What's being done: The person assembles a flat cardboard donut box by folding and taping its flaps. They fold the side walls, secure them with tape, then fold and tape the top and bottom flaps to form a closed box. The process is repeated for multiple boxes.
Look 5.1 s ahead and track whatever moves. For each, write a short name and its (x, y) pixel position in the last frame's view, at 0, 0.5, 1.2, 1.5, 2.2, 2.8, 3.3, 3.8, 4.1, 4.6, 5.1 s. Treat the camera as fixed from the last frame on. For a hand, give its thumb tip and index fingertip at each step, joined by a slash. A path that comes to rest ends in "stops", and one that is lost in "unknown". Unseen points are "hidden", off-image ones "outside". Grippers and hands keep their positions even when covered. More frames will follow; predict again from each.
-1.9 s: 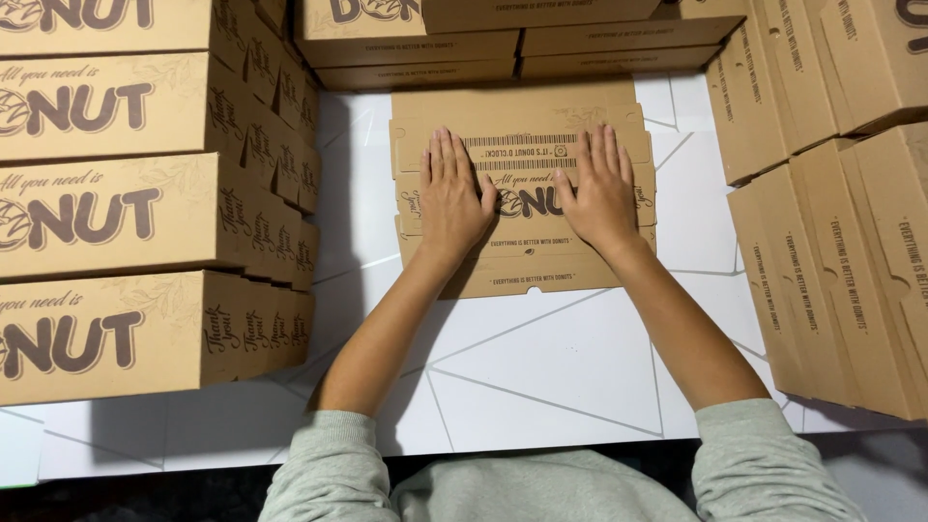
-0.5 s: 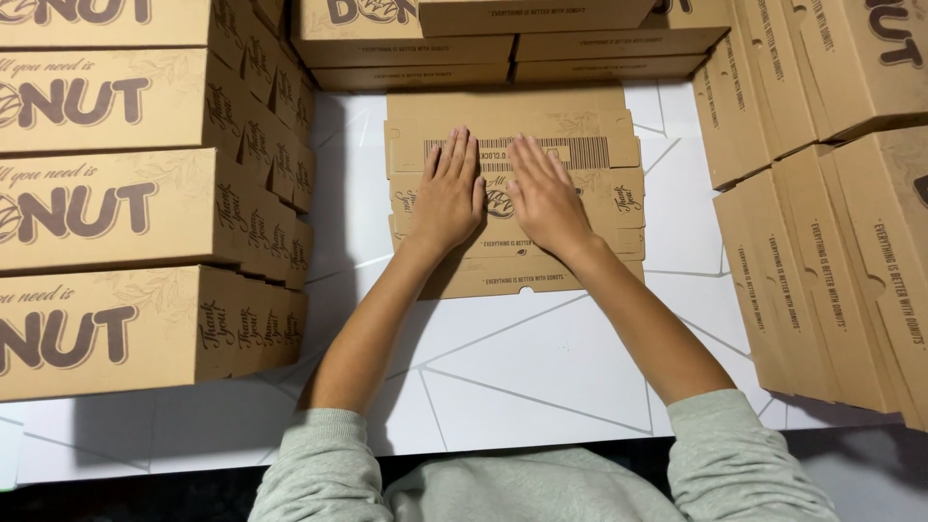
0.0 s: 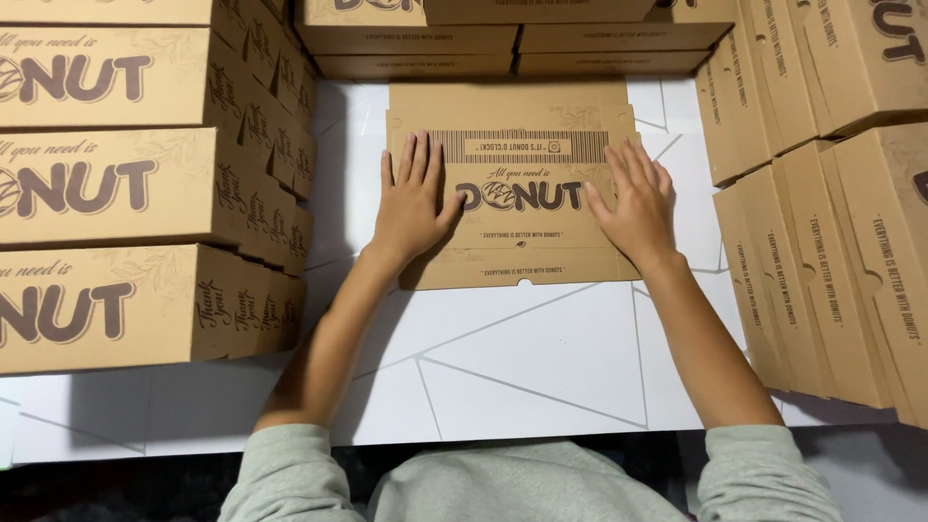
left hand: (467, 194)/(442, 146) (477, 264)/(466, 200) (467, 293)/(467, 260) (462, 262)/(461, 245) (464, 237)/(472, 206) (489, 185)/(493, 147) (493, 177)/(476, 134) (490, 177)/(458, 133) (501, 189)/(484, 142) (488, 177)/(479, 140) (477, 174)/(470, 141)
right hand: (582, 186)/(602, 151) (529, 262)/(528, 217) (546, 296)/(537, 257) (596, 254)/(559, 227) (566, 225)/(535, 199) (525, 194)/(503, 155) (513, 172)/(515, 140) (547, 168)/(564, 134) (546, 170)/(563, 135) (548, 171)/(567, 136) (497, 176)/(491, 144)

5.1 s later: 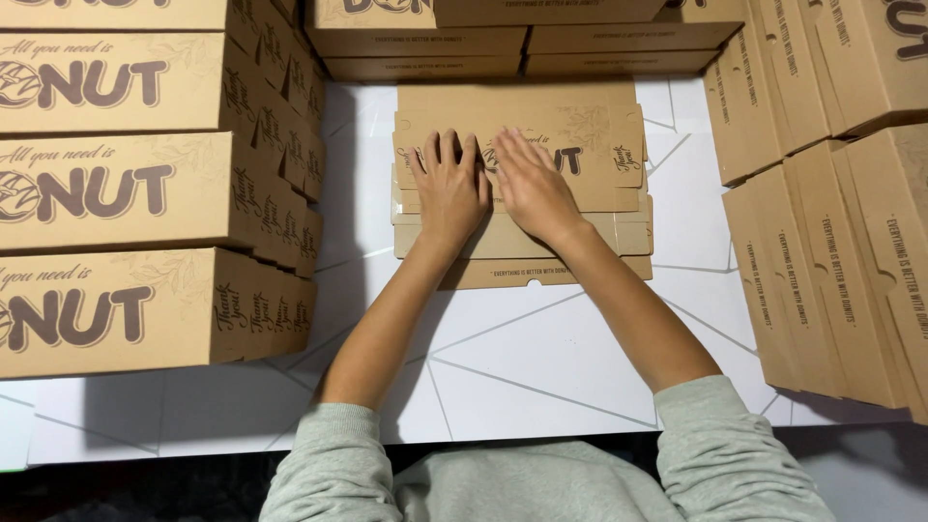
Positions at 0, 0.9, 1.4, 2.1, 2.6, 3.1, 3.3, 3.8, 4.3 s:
left hand: (481, 172)/(473, 138) (484, 172)/(459, 134) (480, 165)/(458, 125) (483, 165)/(459, 123) (479, 164)/(461, 125) (479, 164)/(460, 124) (511, 189)/(500, 144) (495, 177)/(477, 135) (487, 172)/(469, 129)
right hand: (502, 174)/(495, 141) (565, 160)/(577, 129) (562, 162)/(574, 132) (504, 175)/(505, 139) (500, 177)/(507, 141) (557, 167)/(566, 132) (561, 167)/(574, 133) stops

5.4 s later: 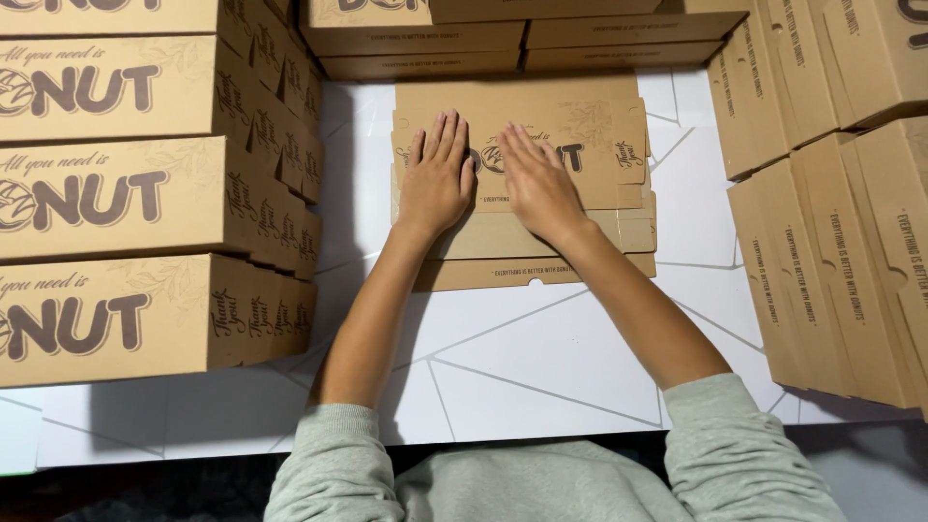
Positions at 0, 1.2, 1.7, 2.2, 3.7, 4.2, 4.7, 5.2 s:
flat brown cardboard donut box blank: (522, 181) (520, 181) (522, 182) (522, 181) (521, 181) (518, 184) (514, 191) (516, 203)
left hand: (472, 161)/(465, 122) (520, 192)/(510, 147) (484, 167)/(467, 125) (491, 175)/(468, 127) (512, 191)/(496, 143) (488, 228)/(467, 142) (490, 241)/(487, 154) (464, 150)/(463, 135)
right hand: (509, 169)/(500, 137) (575, 161)/(579, 130) (540, 172)/(539, 137) (574, 160)/(574, 129) (566, 164)/(574, 129) (551, 183)/(569, 134) (542, 234)/(550, 146) (564, 156)/(555, 135)

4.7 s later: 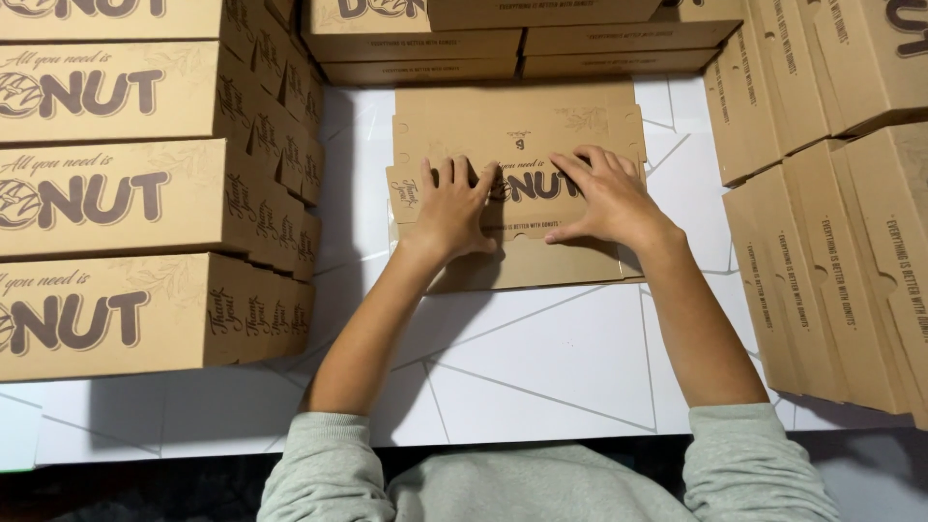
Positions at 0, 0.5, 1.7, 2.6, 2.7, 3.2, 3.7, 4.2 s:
flat brown cardboard donut box blank: (518, 203) (520, 215) (511, 225) stops
left hand: (494, 252)/(492, 166) (468, 163)/(468, 148) (485, 190)/(491, 146) (479, 177)/(460, 137) (500, 183)/(484, 140) (483, 175)/(459, 134) (491, 173)/(475, 132) (499, 176)/(489, 134)
right hand: (546, 246)/(554, 159) (567, 169)/(559, 148) (502, 173)/(506, 141) (535, 165)/(544, 130) (535, 165)/(544, 129) (535, 167)/(545, 130) (534, 167)/(537, 131) (509, 173)/(515, 137)

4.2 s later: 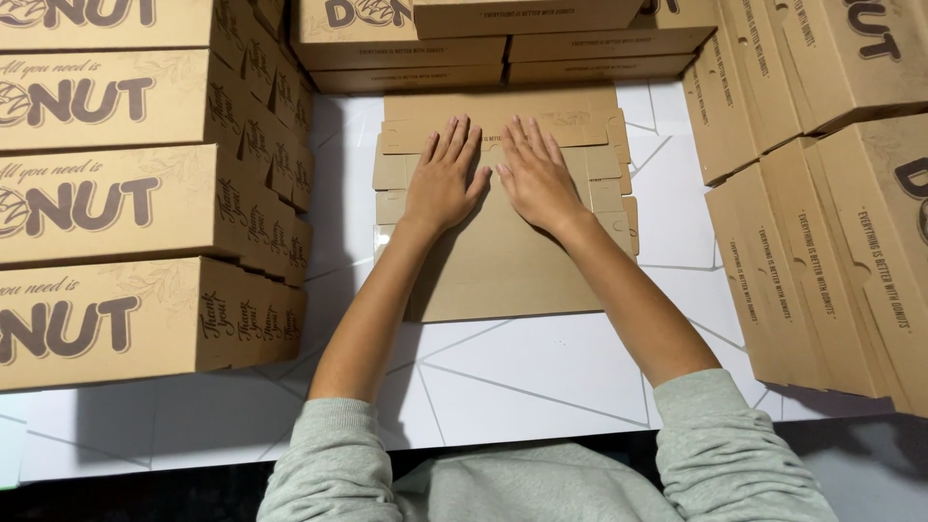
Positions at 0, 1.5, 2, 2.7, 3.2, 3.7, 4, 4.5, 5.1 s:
flat brown cardboard donut box blank: (502, 215) (504, 215) (504, 206) (501, 205) (495, 201) (500, 197) stops
left hand: (489, 170)/(478, 129) (470, 165)/(461, 124) (563, 180)/(561, 132) (564, 164)/(549, 119) (551, 156)/(551, 114) (561, 159)/(562, 121) (564, 163)/(562, 125) unknown
right hand: (499, 166)/(503, 131) (560, 145)/(582, 113) (574, 155)/(615, 133) (625, 138)/(613, 138) (593, 139)/(574, 143) (576, 164)/(573, 138) (581, 161)/(575, 148) (582, 151)/(576, 145) (579, 176)/(579, 164)

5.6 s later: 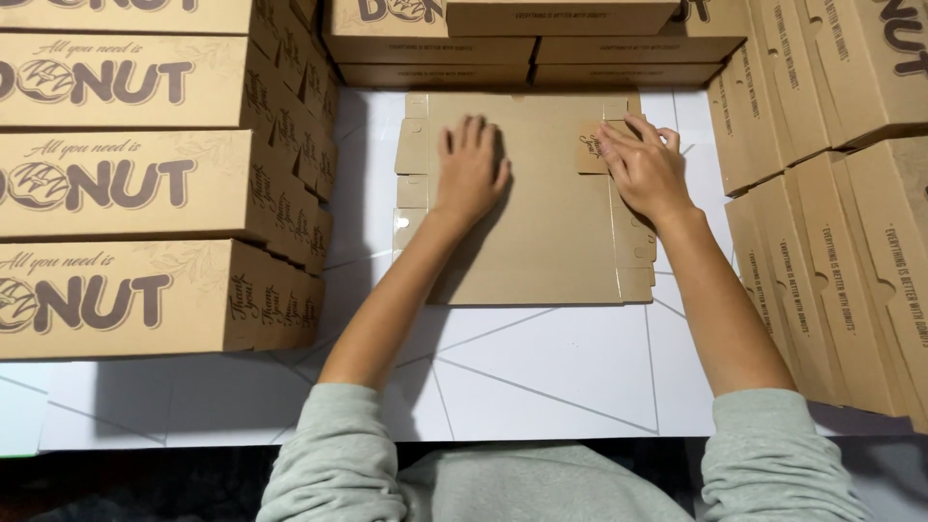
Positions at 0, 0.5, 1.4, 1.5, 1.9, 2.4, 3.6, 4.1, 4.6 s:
left hand: (505, 164)/(495, 127) (422, 167)/(401, 142) (442, 155)/(430, 128) (446, 164)/(432, 137) (445, 152)/(428, 130) (447, 162)/(428, 136) (547, 302)/(552, 259) (544, 290)/(551, 266) (550, 279)/(551, 246)
right hand: (602, 145)/(598, 141) (483, 181)/(485, 149) (458, 189)/(444, 159) (458, 189)/(443, 160) (459, 188)/(445, 159) (459, 188)/(444, 159) (654, 223)/(649, 217) (674, 217)/(648, 222) (640, 226)/(612, 231)

